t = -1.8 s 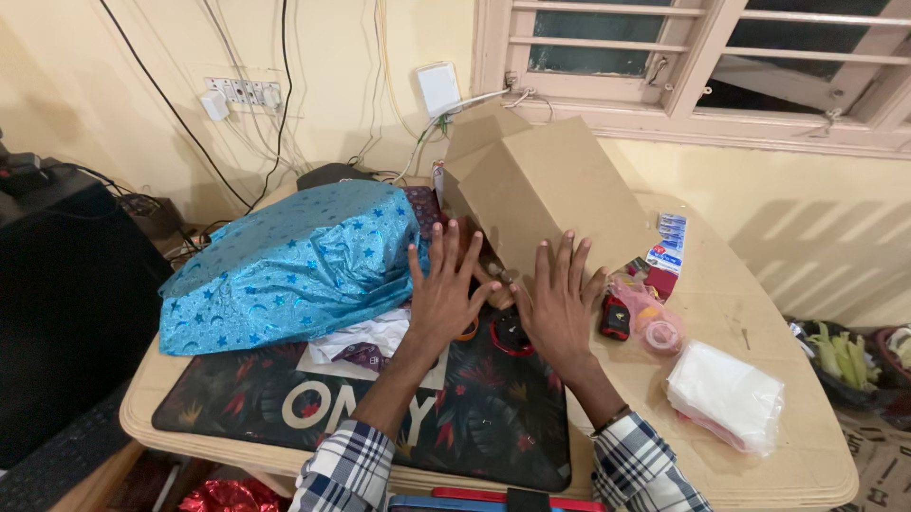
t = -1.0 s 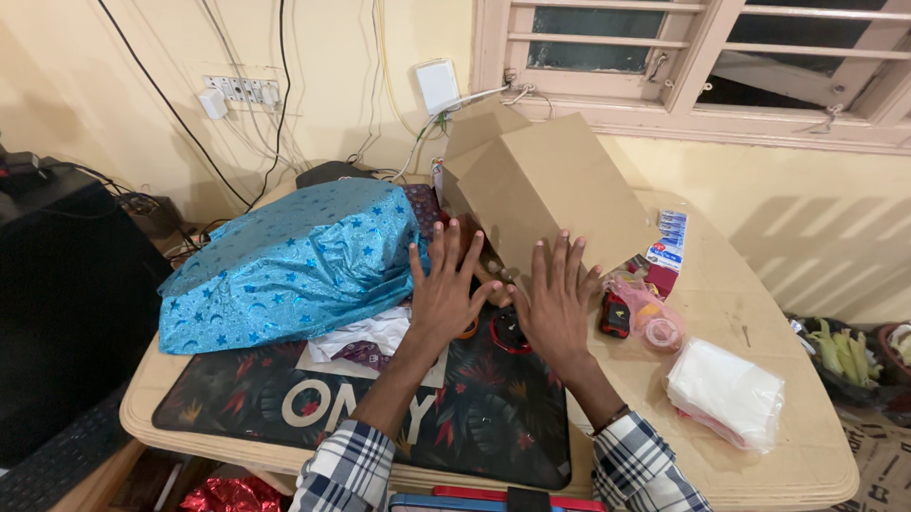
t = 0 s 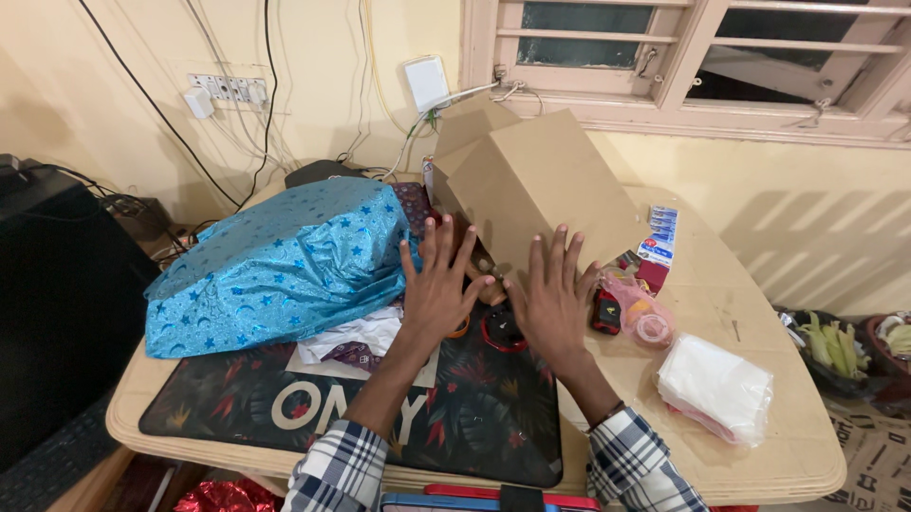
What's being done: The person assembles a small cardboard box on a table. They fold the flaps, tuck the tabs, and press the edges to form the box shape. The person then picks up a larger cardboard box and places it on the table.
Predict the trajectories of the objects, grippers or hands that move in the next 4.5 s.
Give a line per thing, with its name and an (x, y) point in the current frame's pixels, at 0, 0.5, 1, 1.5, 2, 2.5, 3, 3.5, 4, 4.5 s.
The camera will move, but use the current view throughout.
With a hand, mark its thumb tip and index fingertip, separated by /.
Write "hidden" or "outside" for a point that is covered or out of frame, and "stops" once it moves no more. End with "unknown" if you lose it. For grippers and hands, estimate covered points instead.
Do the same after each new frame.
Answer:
cardboard box with blue and white printed interior: (542, 192) (542, 192) (542, 192) (543, 205) (554, 206) (555, 200) (565, 199) (577, 186) (597, 188) (589, 197)
blue star-patterned wrapping paper: (280, 269) (280, 269) (280, 269) (280, 269) (280, 269) (280, 269) (280, 269) (280, 269) (280, 269) (326, 272)
red and black toy car: (501, 329) (501, 329) (501, 329) (501, 329) (501, 329) (501, 329) (537, 320) (566, 310) (578, 310) (567, 313)
small clay vase: (487, 287) (487, 287) (487, 287) (487, 287) (487, 287) (487, 287) (490, 280) (525, 270) (546, 272) (535, 275)
reddish-brown clay figure: hidden (443, 245) (443, 245) (443, 245) (443, 245) (443, 245) (443, 245) (474, 238) (495, 249) (489, 251)
purple patterned wrapping paper with white back: (350, 341) (350, 341) (350, 341) (350, 341) (350, 341) (350, 341) (377, 336) (417, 336) (437, 337) (459, 335)
left hand: (490, 277)/(470, 226) (465, 297)/(443, 250) (458, 284)/(459, 264) (485, 258)/(473, 240) (506, 248)/(506, 235) (490, 306)/(443, 264) (517, 295)/(470, 258) (552, 286)/(505, 248) (555, 293)/(531, 268) (443, 313)/(434, 250)
right hand: (508, 282)/(539, 238) (517, 304)/(534, 264) (510, 328)/(512, 299) (557, 287)/(628, 258) (582, 251)/(581, 242) (596, 252)/(604, 245) (576, 265)/(616, 232) (607, 252)/(627, 225) (636, 254)/(651, 228) (611, 263)/(643, 231)

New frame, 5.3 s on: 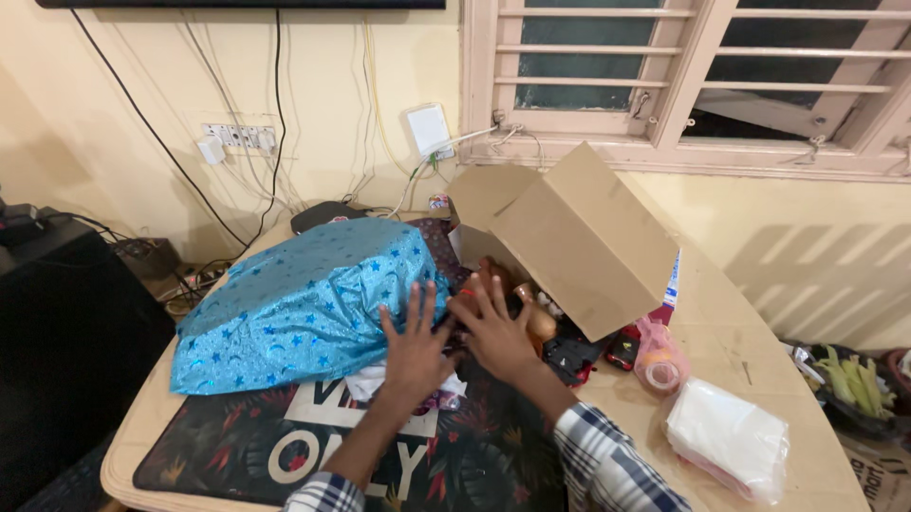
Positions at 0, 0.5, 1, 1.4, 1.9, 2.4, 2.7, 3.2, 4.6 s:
cardboard box with blue and white printed interior: (587, 239) (588, 241) (610, 236) (626, 232) (632, 225) (635, 220) (629, 218) (632, 221) (464, 232)
blue star-patterned wrapping paper: (313, 304) (296, 296) (284, 293) (289, 295) (289, 296) (276, 304) stops
red and black toy car: (572, 356) (578, 356) (612, 354) (639, 349) (645, 341) (655, 350) stops
small clay vase: (537, 317) (547, 316) (569, 303) (590, 300) (591, 305) (595, 313) stops
reddish-brown clay figure: (481, 284) (483, 294) (500, 305) (522, 308) (527, 307) (543, 314) (543, 314) (543, 314) hidden
pink plastic bag of tape rolls: (659, 358) (659, 358) (674, 349) (699, 346) (712, 345) stops
purple patterned wrapping paper with white back: (406, 388) (368, 377) (347, 370) (350, 370) (354, 386) stops
left hand: (459, 359)/(453, 314) (422, 345)/(417, 330) (408, 343)/(406, 325) (416, 342)/(411, 324) (439, 342)/(431, 311) (511, 321)/(502, 294) (533, 328)/(524, 293) (516, 322)/(508, 295) (430, 311)/(388, 279)
right hand: (467, 340)/(450, 300) (488, 341)/(485, 313) (535, 339)/(519, 317) (567, 339)/(549, 320) (558, 350)/(546, 321) (618, 294)/(670, 236) (624, 299)/(658, 230) (627, 300)/(651, 239) (492, 351)/(541, 289)

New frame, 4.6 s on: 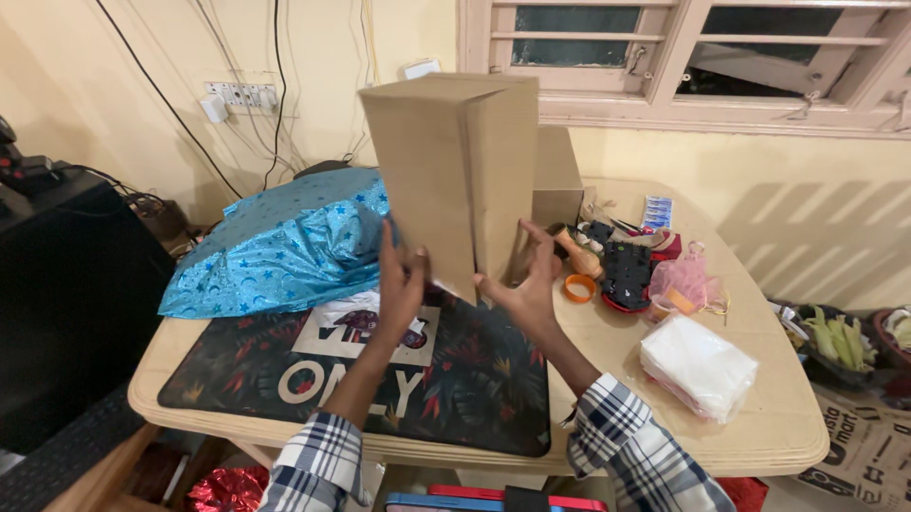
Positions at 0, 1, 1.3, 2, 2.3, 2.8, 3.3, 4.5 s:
cardboard box with blue and white printed interior: (455, 178) (476, 247) (469, 256) (463, 259) (446, 270) (448, 266) (446, 269) (457, 274)
left hand: (424, 249)/(386, 223) (401, 264)/(388, 245) (391, 259)/(376, 243) (423, 279)/(379, 244) (423, 283)/(347, 256) (411, 291)/(345, 251) (357, 294)/(346, 261) (362, 262)/(346, 246)
right hand: (479, 281)/(524, 225) (525, 299)/(521, 279) (496, 324)/(508, 288) (565, 278)/(590, 268) (541, 305)/(553, 294) (510, 295)/(515, 265) (489, 281)/(512, 226) (566, 259)/(567, 254)

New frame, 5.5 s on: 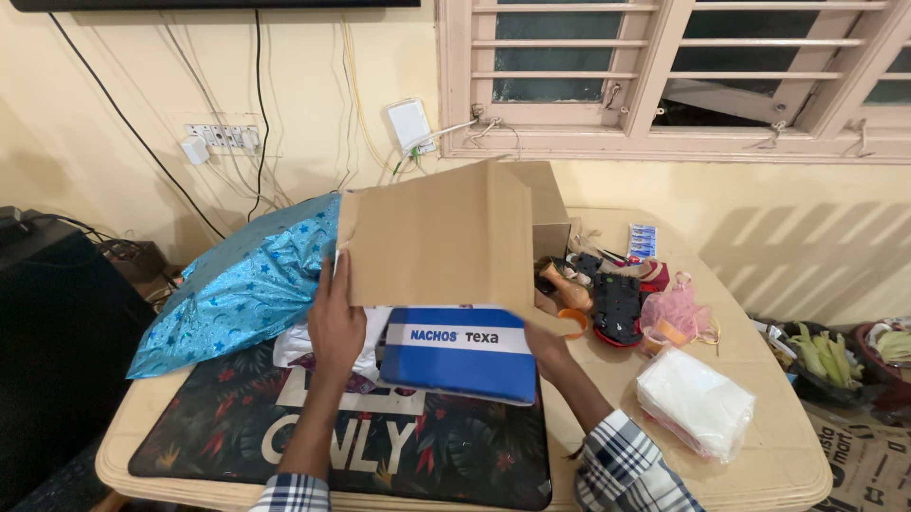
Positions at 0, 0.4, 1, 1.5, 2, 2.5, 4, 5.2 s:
cardboard box with blue and white printed interior: (441, 270) (447, 232) (428, 253) (385, 223) (392, 211) (428, 223) (458, 258) (467, 273)
red and black toy car: (616, 309) (616, 309) (616, 309) (616, 309) (616, 309) (616, 309) (633, 312) (654, 311)
small clay vase: (568, 290) (568, 290) (568, 290) (568, 290) (568, 290) (568, 290) (578, 282) (599, 297)
reddish-brown clay figure: hidden hidden hidden hidden (515, 304) (515, 304) (552, 297) hidden
white plastic packet: (695, 402) (695, 402) (695, 402) (695, 402) (695, 402) (695, 402) (691, 398) (759, 417)
left hand: (353, 301)/(343, 247) (379, 273)/(359, 227) (411, 307)/(334, 215) (289, 265)/(289, 246) (364, 288)/(350, 252) (389, 296)/(380, 256) (402, 317)/(428, 295) (411, 333)/(417, 298)
right hand: (509, 307)/(504, 293) (515, 278)/(509, 259) (505, 302)/(493, 260) (490, 328)/(475, 267) (406, 303)/(440, 228) (460, 301)/(450, 298) (569, 328)/(557, 306) (546, 320)/(558, 293)

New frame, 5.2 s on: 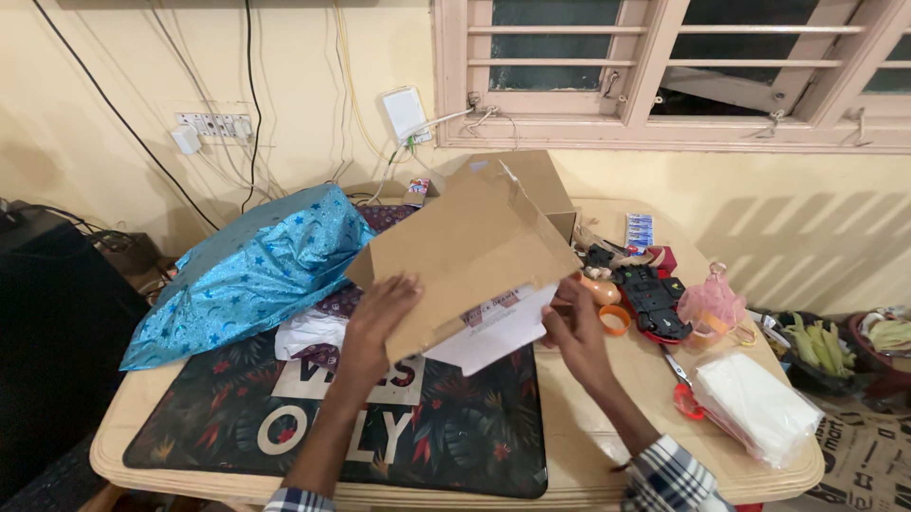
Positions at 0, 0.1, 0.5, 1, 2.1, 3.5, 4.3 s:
cardboard box with blue and white printed interior: (467, 263) (460, 263) (433, 268) (446, 296) (461, 300) (457, 291) (486, 259)
blue star-patterned wrapping paper: (253, 274) (253, 274) (253, 274) (253, 274) (241, 270) (231, 288) (252, 299)
purple patterned wrapping paper with white back: (310, 331) (310, 331) (310, 331) (310, 331) (339, 330) (333, 289) (319, 345)
left hand: (410, 324)/(417, 288) (398, 322)/(401, 283) (377, 282)/(376, 274) (392, 333)/(398, 308) (301, 302)/(307, 280) (345, 319)/(319, 274) (409, 350)/(402, 316)
right hand: (546, 311)/(558, 283) (537, 307)/(555, 274) (500, 333)/(529, 276) (505, 311)/(514, 287) (521, 318)/(525, 309) (526, 292)/(537, 275) (556, 295)/(566, 285)

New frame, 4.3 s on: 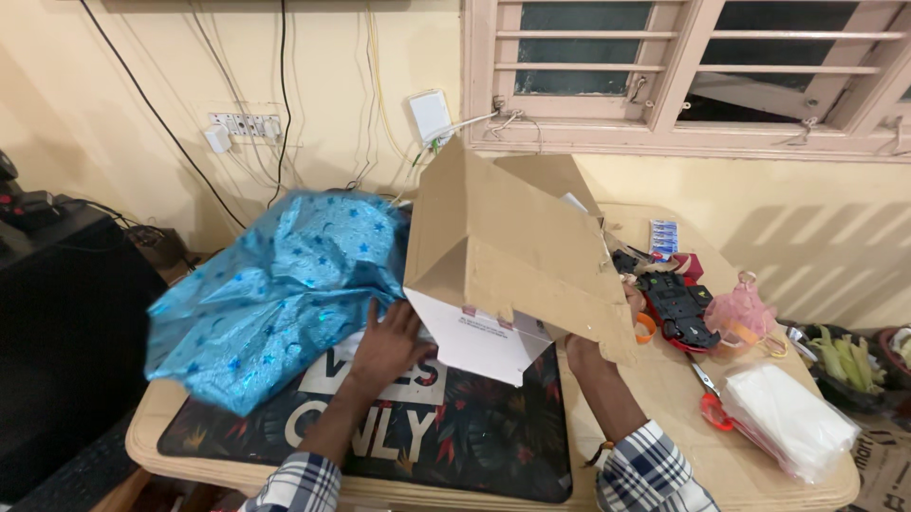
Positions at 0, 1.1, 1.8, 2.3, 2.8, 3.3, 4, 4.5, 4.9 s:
cardboard box with blue and white printed interior: (505, 263) (516, 285) (499, 315) (515, 347) (540, 345) (544, 329) (492, 305) (487, 296) (488, 303)
left hand: (427, 352)/(420, 318) (408, 337)/(416, 311) (394, 357)/(401, 317) (376, 351)/(395, 324) (443, 336)/(433, 305) (451, 321)/(448, 301) (385, 332)/(380, 295) (443, 326)/(429, 300) (441, 265)/(411, 246)
right hand: (576, 300)/(586, 291) (597, 315)/(612, 302) (568, 312)/(597, 300) (575, 365)/(581, 352) (599, 356)/(608, 339) (608, 348)/(629, 330) (554, 322)/(582, 293) (560, 336)/(565, 322) (581, 328)/(583, 328)

